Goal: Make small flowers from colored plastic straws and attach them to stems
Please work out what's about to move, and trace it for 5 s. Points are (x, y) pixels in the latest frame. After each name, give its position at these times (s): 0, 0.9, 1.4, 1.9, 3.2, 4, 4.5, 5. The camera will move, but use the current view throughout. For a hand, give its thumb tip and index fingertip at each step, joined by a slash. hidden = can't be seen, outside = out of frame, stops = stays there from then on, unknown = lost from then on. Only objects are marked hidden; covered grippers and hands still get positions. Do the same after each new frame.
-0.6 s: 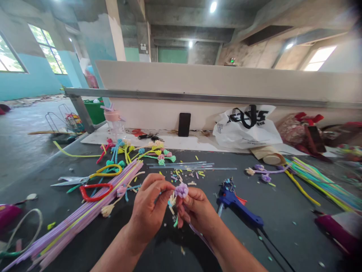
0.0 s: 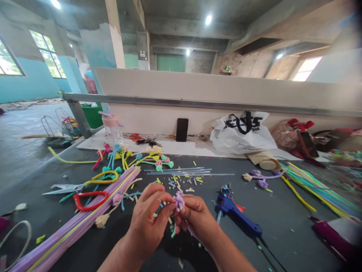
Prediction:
right hand: (179, 207)/(175, 216) (179, 204)/(175, 214) (180, 209)/(175, 217) (178, 206)/(175, 216) (187, 208)/(179, 225) (179, 205)/(176, 210) stops

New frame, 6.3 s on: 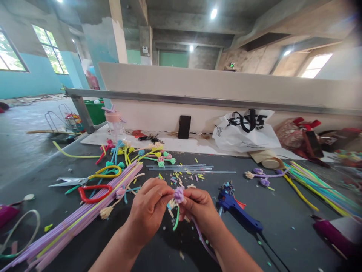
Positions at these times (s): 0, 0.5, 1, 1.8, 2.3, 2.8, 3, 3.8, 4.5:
purple flower with long stem: (179, 196) (179, 196) (178, 195) (181, 199) (190, 194) (184, 196) (185, 195) (181, 197) (181, 198)
left hand: (170, 194)/(174, 195) (174, 196)/(174, 201) (174, 199)/(175, 205) (174, 203)/(177, 207) (164, 194)/(168, 195) (172, 199)/(178, 200) (175, 199)/(178, 203) (171, 195)/(174, 200) (172, 194)/(174, 202)
right hand: (180, 199)/(179, 205) (179, 198)/(177, 203) (179, 199)/(177, 206) (180, 203)/(178, 207) (192, 201)/(187, 208) (185, 199)/(181, 204) (185, 198)/(182, 202) (182, 199)/(179, 201) (182, 199)/(179, 200)

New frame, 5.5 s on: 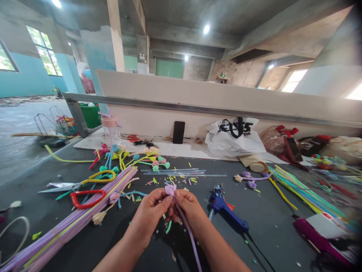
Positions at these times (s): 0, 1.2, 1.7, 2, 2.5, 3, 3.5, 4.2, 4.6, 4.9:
purple flower with long stem: (171, 190) (170, 191) (171, 193) (172, 195) (169, 191) (171, 193) (171, 191) (178, 188) (183, 180) (184, 179)
left hand: (174, 195)/(176, 204) (171, 193)/(169, 203) (173, 196)/(169, 207) (174, 197)/(170, 209) (170, 194)/(165, 206) (174, 198)/(171, 207) (172, 196)/(170, 203) (171, 199)/(177, 191) (160, 187)/(162, 183) (155, 170)/(153, 167)
right hand: (175, 191)/(170, 206) (175, 195)/(176, 196) (177, 194)/(177, 199) (177, 194)/(178, 201) (178, 193)/(175, 194) (177, 194)/(177, 199) (178, 193)/(178, 191) (177, 195)/(174, 188) (183, 186)/(181, 184) (187, 184)/(183, 182)

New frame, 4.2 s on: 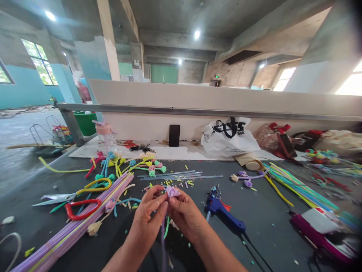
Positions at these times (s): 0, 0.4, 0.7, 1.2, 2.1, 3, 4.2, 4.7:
purple flower with long stem: (172, 193) (177, 184) (178, 182) (179, 182) (174, 187) (172, 187) (171, 190) (173, 187)
left hand: (165, 204)/(172, 196) (154, 192)/(156, 188) (148, 176)/(146, 172) (162, 178)/(162, 175) (163, 182)/(168, 180) (167, 189)/(167, 181) (169, 191)/(169, 194) (167, 191)/(168, 188)
right hand: (171, 200)/(168, 193) (178, 189)/(176, 188) (181, 188)/(177, 186) (181, 187)/(178, 188) (175, 192)/(177, 194) (172, 192)/(174, 195) (170, 194)/(173, 198) (172, 191)/(174, 193)

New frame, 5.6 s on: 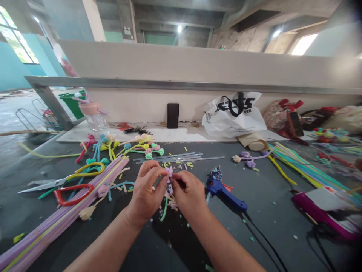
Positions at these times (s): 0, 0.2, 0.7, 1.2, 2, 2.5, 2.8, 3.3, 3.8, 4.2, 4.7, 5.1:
left hand: (165, 177)/(168, 176) (164, 174)/(167, 176) (166, 175)/(169, 174) (165, 176)/(169, 172) (164, 177)/(168, 174) (165, 176)/(167, 176) (168, 175)/(167, 174) (167, 175)/(169, 177) (165, 179)/(169, 180) (165, 178)/(169, 179) (164, 178)/(168, 182) (161, 170)/(167, 168)

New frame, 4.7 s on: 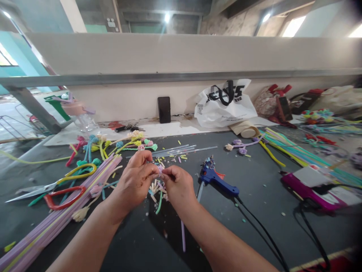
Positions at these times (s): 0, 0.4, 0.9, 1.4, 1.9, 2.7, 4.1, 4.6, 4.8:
purple flower with long stem: (160, 172) (162, 167) (160, 167) (167, 160) (158, 159) (166, 161) stops
left hand: (155, 171)/(159, 175) (150, 164)/(156, 161) (157, 168)/(160, 164) (161, 167)/(168, 164) (159, 164)/(160, 166) (155, 166)/(158, 168) (160, 172)/(159, 178) (161, 170)/(162, 178) (162, 171)/(161, 181)
right hand: (162, 175)/(160, 177) (164, 169)/(164, 171) (161, 171)/(162, 174) (168, 164)/(166, 167) (162, 165)/(162, 167) (167, 164)/(168, 164) (167, 165)/(168, 166) stops

